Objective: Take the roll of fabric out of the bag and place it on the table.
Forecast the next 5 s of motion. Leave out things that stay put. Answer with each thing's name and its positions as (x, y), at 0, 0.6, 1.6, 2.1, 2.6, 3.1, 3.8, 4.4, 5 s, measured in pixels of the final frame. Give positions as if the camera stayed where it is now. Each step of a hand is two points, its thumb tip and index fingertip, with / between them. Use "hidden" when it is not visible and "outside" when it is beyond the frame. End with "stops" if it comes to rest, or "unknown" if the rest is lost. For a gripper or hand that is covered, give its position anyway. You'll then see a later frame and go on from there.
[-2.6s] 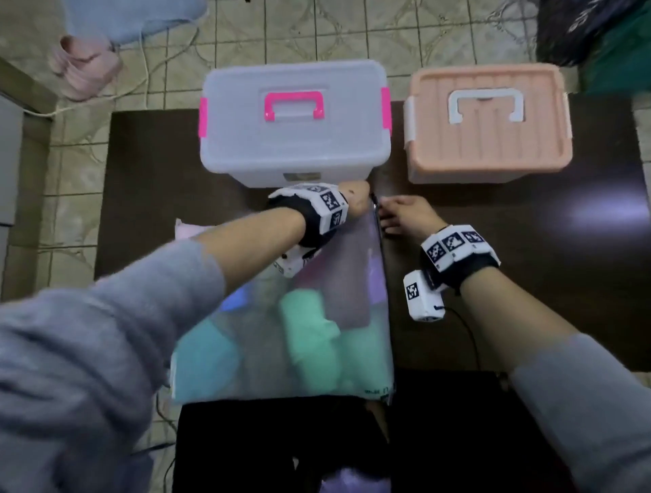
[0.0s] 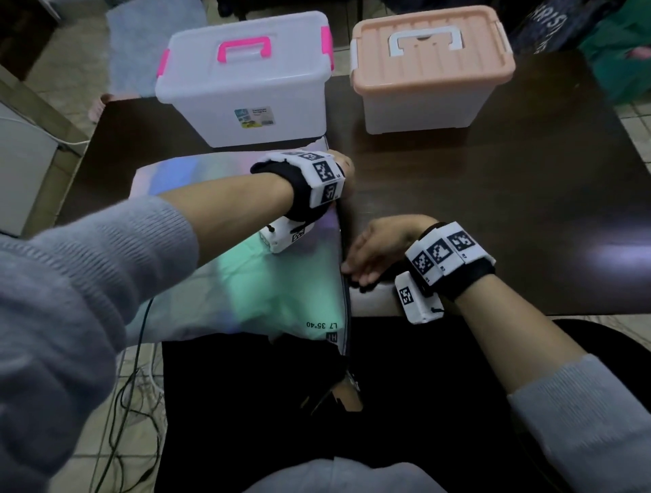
translucent zippered bag: (239, 259) (234, 254) (290, 233) (329, 229) stops
brown fabric roll: (293, 217) (293, 217) (293, 217) (293, 217) (411, 191) (562, 152) (595, 143) (613, 136) (613, 136)
purple fabric roll: (445, 158) (445, 158) (445, 158) (445, 158) (445, 158) (445, 158) (445, 158) (438, 161) (524, 148)
right hand: (344, 270)/(347, 272) (353, 307)/(350, 306) (415, 191)/(421, 202) (482, 186)/(480, 182) (381, 179)/(403, 187) (549, 132)/(556, 147) (550, 177)/(575, 125) (417, 177)/(437, 150) (505, 148)/(508, 162)

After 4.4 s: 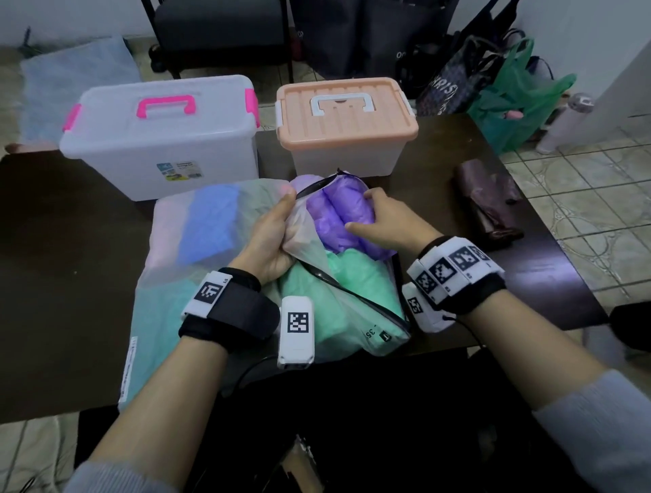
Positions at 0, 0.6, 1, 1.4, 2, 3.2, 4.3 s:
purple fabric roll: (358, 211) (429, 199) (457, 193) (452, 204) stops
purple fabric roll: (325, 217) (325, 217) (325, 217) (325, 217) (321, 213) (329, 207) (356, 206)
left hand: (298, 191)/(322, 197) (294, 193)/(311, 193) (294, 191)/(311, 191) (293, 189)/(311, 192) (291, 193)/(309, 195) (293, 192)/(313, 199) (287, 192)/(308, 196)
right hand: (347, 223)/(364, 197) (418, 195)/(424, 207) (442, 207)/(483, 190) (436, 173)/(449, 157) (315, 229)/(346, 232) (325, 205)/(334, 216) (359, 198)/(373, 211)

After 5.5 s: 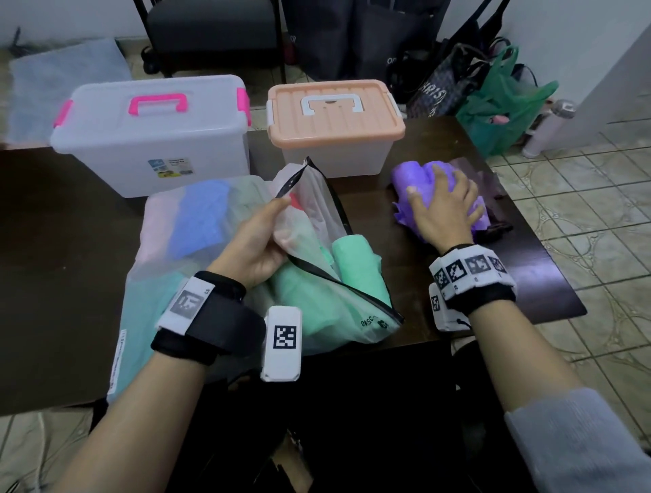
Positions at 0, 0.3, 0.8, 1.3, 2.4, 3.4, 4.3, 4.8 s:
translucent zippered bag: (249, 272) (249, 274) (244, 279) (245, 280) (244, 279) (244, 281) (237, 279) (232, 277)
purple fabric roll: (414, 193) (416, 211) stops
mint green fabric roll: (360, 272) (359, 274) (372, 248) (416, 234) (487, 159) (512, 269) (506, 338) (506, 338)
mint green fabric roll: (313, 295) (313, 295) (313, 295) (313, 295) (313, 295) (313, 295) (313, 295) (279, 268)
left hand: (295, 200)/(303, 200) (305, 216)/(307, 224) (283, 195)/(306, 206) (267, 211)/(285, 216) (284, 208)/(294, 221) (285, 216)/(292, 226) (258, 206)/(281, 218) (237, 211)/(258, 225)
right hand: (413, 189)/(434, 169) (356, 254)/(377, 249) (360, 241)/(365, 254) (401, 208)/(397, 216) (467, 136)/(464, 131) (491, 265)/(527, 258) (309, 235)/(311, 226) (276, 275)/(297, 275)

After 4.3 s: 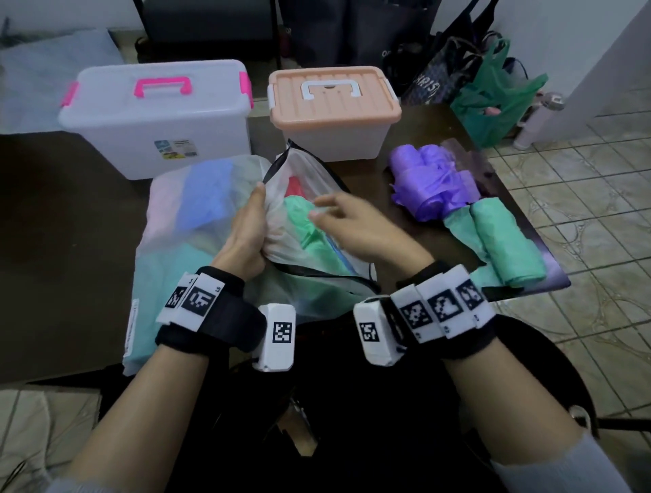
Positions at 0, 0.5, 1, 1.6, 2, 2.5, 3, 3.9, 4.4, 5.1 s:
mint green fabric roll: (313, 242) (293, 230) (298, 233) (298, 223) (453, 167) (483, 234) (484, 236) (494, 248) stops
mint green fabric roll: hidden hidden hidden hidden (319, 254) (319, 254) (319, 254) (316, 253) (313, 248) (456, 179)
left hand: (264, 181)/(285, 194) (244, 186)/(263, 201) (242, 186)/(262, 202) (238, 191)/(259, 201) (238, 190)/(254, 203) (244, 193)/(261, 202) (243, 191)/(263, 200) (242, 191)/(261, 202) (243, 191)/(265, 208) (242, 189)/(267, 201)
right hand: (313, 206)/(314, 200) (281, 248)/(301, 245) (277, 236)/(291, 243) (292, 205)/(284, 222) (453, 108)/(437, 150) (449, 225)/(494, 226) (463, 224)/(497, 212) (315, 222)/(323, 245) (295, 257)/(321, 257) (442, 145)/(450, 147)

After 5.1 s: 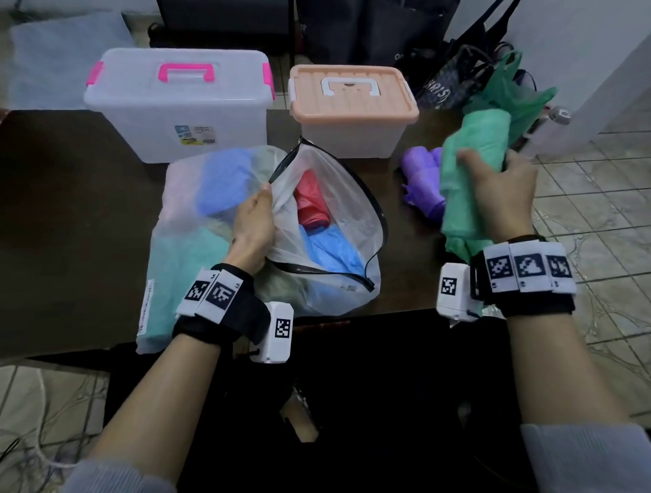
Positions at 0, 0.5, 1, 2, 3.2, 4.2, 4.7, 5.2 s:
translucent zippered bag: (259, 239) (259, 240) (260, 240) (280, 237) (302, 238) (367, 173) (344, 168) (250, 243)
mint green fabric roll: (472, 181) (457, 236) (464, 241) (474, 240) stops
left hand: (263, 178)/(285, 192) (264, 180)/(283, 202) (276, 171)/(291, 194) (221, 207)/(183, 204) (183, 223)/(184, 216) (316, 17)/(339, 26) outside (86, 180)/(109, 177)
right hand: (462, 147)/(468, 150) (441, 237)/(474, 222) (442, 214)/(463, 188) (438, 215)/(446, 189) stops

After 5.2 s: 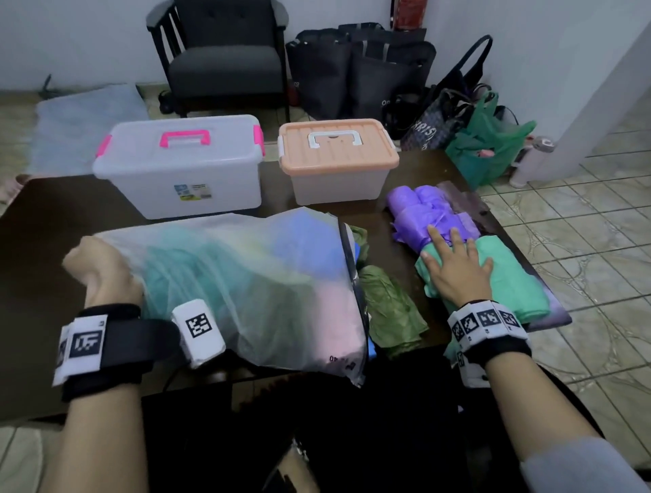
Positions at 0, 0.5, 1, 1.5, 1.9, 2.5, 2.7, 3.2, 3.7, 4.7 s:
translucent zippered bag: (244, 290) (242, 295) (225, 299) (217, 301) stops
olive green fabric roll: (392, 305) (392, 305) (380, 301) (409, 273) (403, 266) (399, 277) (397, 281) (392, 295) stops
olive green fabric roll: (356, 242) (356, 242) (356, 242) (356, 242) (356, 242) (356, 242) (339, 250) (375, 225) (360, 222) (368, 217)
blue fabric roll: (308, 242) (308, 242) (308, 242) (308, 242) (308, 242) (308, 242) (308, 242) (308, 242) (308, 242) (318, 255)
left hand: (89, 242)/(111, 238) (229, 193)/(198, 187) (327, 237)/(319, 256) (280, 219)/(280, 247) (268, 217)/(275, 237) (272, 217)/(277, 234) (271, 220)/(275, 237) (270, 223)/(276, 241) (269, 223)/(276, 243) (266, 227)/(271, 243)
right hand: (425, 250)/(432, 225) (445, 228)/(439, 224) (370, 307)/(391, 259) (414, 280)/(414, 246) (380, 261)/(385, 244) (317, 203)/(326, 235) (312, 220)/(323, 243) (376, 207)/(393, 214) (363, 234)/(380, 203) (303, 264)/(321, 253)

